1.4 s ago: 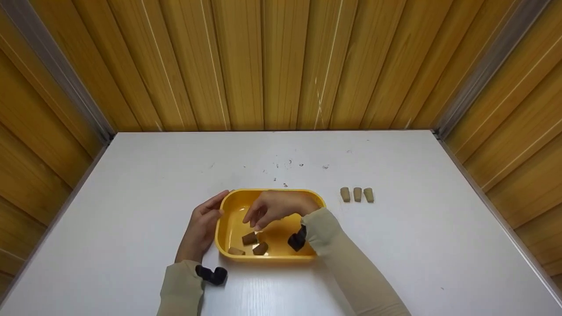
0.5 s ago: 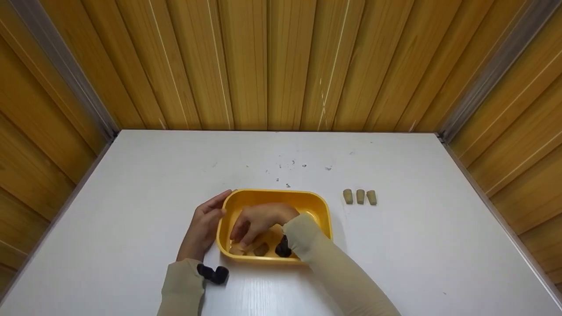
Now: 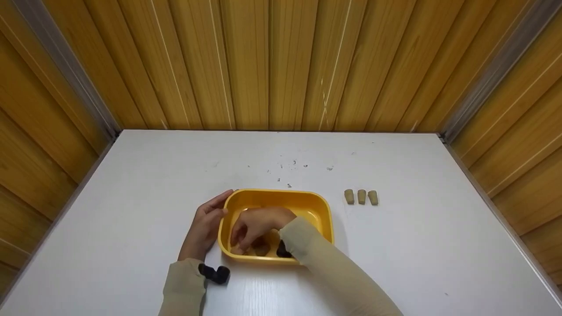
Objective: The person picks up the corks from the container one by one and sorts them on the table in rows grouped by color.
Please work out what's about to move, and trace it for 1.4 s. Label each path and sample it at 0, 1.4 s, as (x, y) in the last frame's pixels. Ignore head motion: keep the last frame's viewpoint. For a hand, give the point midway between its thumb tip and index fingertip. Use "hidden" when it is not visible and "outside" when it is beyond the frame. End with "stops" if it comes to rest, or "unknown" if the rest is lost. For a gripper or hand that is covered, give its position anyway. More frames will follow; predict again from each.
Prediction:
light tan cork: (238, 251) (247, 235)
right hand: (240, 254) (250, 237)

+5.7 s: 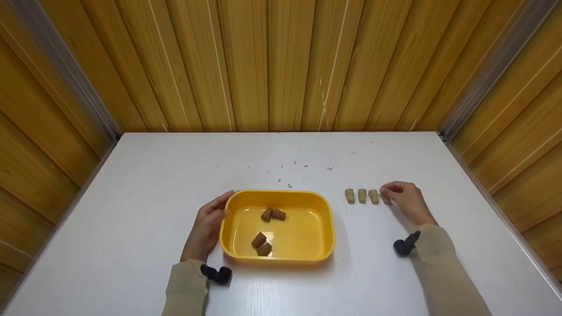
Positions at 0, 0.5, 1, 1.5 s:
right hand: (387, 192) (391, 187) (388, 179) (370, 174)

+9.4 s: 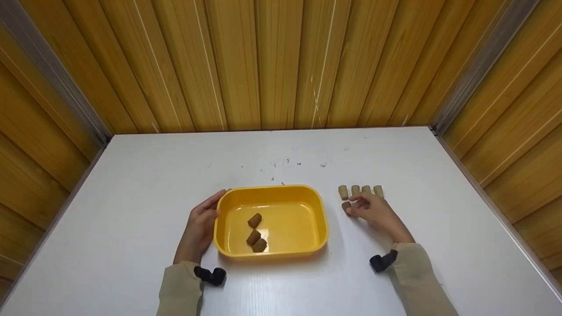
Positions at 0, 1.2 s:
right hand: (353, 208) (351, 195)

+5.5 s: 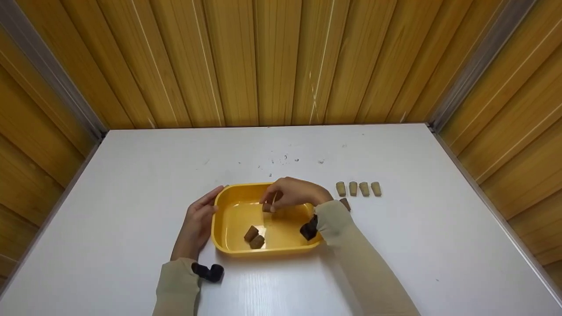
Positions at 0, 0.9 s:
dark brown cork: (267, 207) (288, 186)
right hand: (272, 211) (292, 189)

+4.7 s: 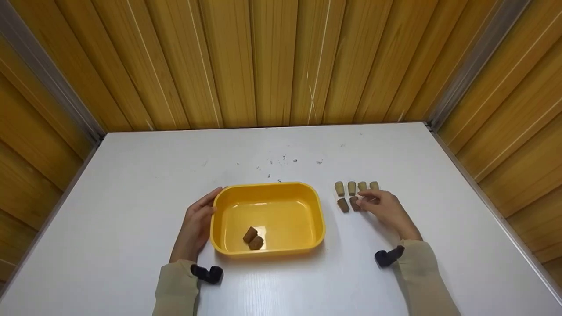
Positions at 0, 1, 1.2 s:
right hand: (363, 200) (338, 189) (329, 189)

